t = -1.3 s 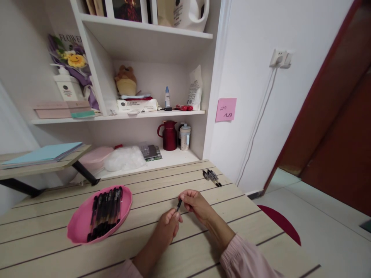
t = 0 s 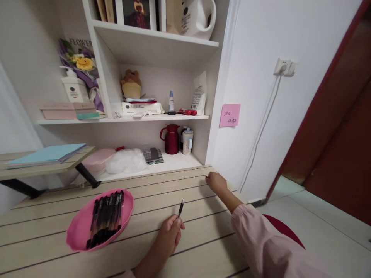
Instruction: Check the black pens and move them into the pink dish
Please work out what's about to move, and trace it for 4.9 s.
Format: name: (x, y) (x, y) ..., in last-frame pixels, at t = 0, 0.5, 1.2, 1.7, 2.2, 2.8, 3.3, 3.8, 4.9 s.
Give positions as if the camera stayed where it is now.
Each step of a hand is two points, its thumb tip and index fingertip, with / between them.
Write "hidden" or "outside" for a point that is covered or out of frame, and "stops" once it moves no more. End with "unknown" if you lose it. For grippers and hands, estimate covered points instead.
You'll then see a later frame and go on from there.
black gel pen: (180, 212) (179, 211) (181, 213) (180, 212) (179, 215) (161, 209) (124, 207) (116, 210) hidden
black gel pen: (217, 186) (217, 186) (217, 186) (217, 186) (217, 186) (217, 186) (217, 186) (217, 186) (169, 216)
clear pen cap with black clip: (204, 183) (200, 184) (192, 188) (185, 199) (182, 204) (154, 197) (115, 195) hidden hidden
left hand: (182, 217)/(182, 228) (181, 216)/(182, 227) (183, 218)/(183, 229) (183, 218)/(183, 227) (183, 219)/(182, 226) (162, 209)/(166, 210) (151, 208)/(161, 210) (166, 205)/(168, 210) (173, 211)/(175, 212)
right hand: (206, 179)/(207, 180) (205, 186)/(203, 185) (191, 191)/(193, 190) (182, 203)/(185, 204) (179, 210)/(183, 211) (168, 225)/(172, 228) (121, 219)/(126, 225) unknown

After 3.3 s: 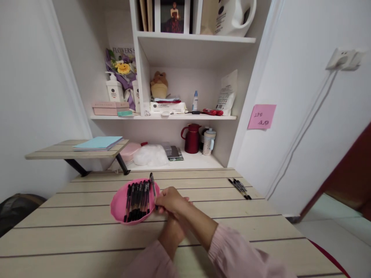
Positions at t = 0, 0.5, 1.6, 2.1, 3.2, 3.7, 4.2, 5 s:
black gel pen: (241, 190) (241, 190) (193, 209) (193, 202) (205, 206) (205, 207) (206, 208) (208, 209)
left hand: (178, 197)/(187, 201) (192, 197)/(193, 203) (198, 204)/(200, 206) (198, 203)/(200, 207) (210, 211)/(212, 220) (209, 212)/(211, 221) (210, 213)/(212, 222) (212, 214)/(212, 223)

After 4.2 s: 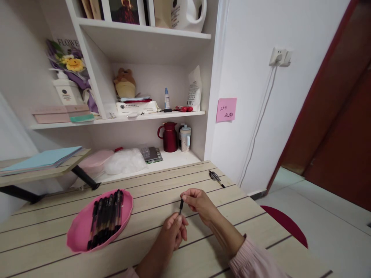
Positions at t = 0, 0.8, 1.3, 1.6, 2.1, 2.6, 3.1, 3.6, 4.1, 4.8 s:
clear pen cap with black clip: (212, 175) (212, 175) (212, 175) (212, 175) (211, 174) (210, 173) (203, 178) (193, 186) (192, 183) (183, 200)
right hand: (182, 197)/(183, 199) (183, 196)/(186, 200) (184, 196)/(183, 198) (183, 198)/(184, 199) (204, 175)/(205, 179) (213, 176)/(212, 175) (209, 180)/(206, 179) (190, 186)/(190, 183) (190, 185)/(189, 185) (180, 204)/(185, 207)

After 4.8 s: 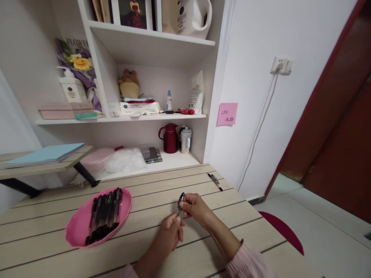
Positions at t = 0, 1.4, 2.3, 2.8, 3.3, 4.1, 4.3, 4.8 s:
black gel pen: (179, 213) (112, 209) hidden hidden hidden hidden hidden hidden
black gel pen: (216, 183) (216, 183) (181, 194) (162, 205) (169, 205) (151, 210) (149, 210) (154, 205)
left hand: (182, 216)/(183, 225) (163, 206)/(172, 207) (167, 205)/(170, 203) (165, 204)/(167, 207) (171, 207)/(174, 213) (151, 202)/(154, 204) (149, 203)/(154, 206) (157, 203)/(160, 206)
right hand: (178, 204)/(183, 208) (127, 196)/(125, 200) (190, 203)/(191, 205) (216, 180)/(216, 182) (221, 184)/(220, 184) (169, 217)/(165, 212) (161, 239)/(157, 231) (173, 222)/(168, 227)

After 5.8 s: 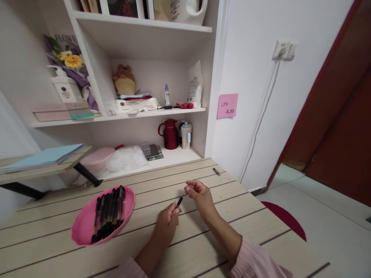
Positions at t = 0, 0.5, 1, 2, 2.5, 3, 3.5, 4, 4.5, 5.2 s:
clear pen cap with black clip: (216, 171) (216, 171) (216, 171) (216, 171) (216, 171) (216, 171) (216, 171) (216, 171) (214, 171) (186, 182)
right hand: (186, 187)/(187, 184) (183, 192)/(185, 185) (182, 193)/(185, 185) (181, 195)/(181, 196) (181, 196)/(180, 194) (179, 197)/(184, 199) (180, 198)/(181, 198) (179, 202)/(179, 198) (213, 168)/(214, 168) (184, 184)/(188, 184)

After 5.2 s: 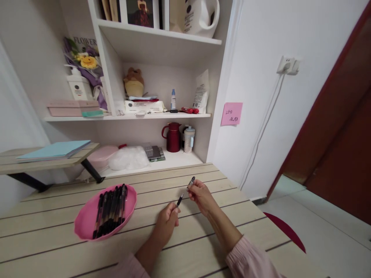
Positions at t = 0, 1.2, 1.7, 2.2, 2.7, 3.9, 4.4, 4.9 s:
black gel pen: (177, 205) (177, 205) (162, 204) (121, 211) (118, 207) hidden hidden hidden
clear pen cap with black clip: (191, 184) (179, 197) (155, 191) (109, 201) hidden hidden hidden hidden
left hand: (178, 210)/(180, 215) (178, 210)/(180, 215) (163, 200)/(167, 202) (117, 214)/(115, 204) (102, 229)/(105, 220) (130, 184)/(118, 163) (133, 187)/(131, 166) (135, 185)/(131, 166)
right hand: (188, 186)/(191, 186) (175, 203)/(179, 207) (164, 216)/(167, 218) (121, 222)/(123, 225) (122, 208)/(120, 214) (195, 173)/(205, 157) (199, 171)/(204, 154) (197, 171)/(199, 156)

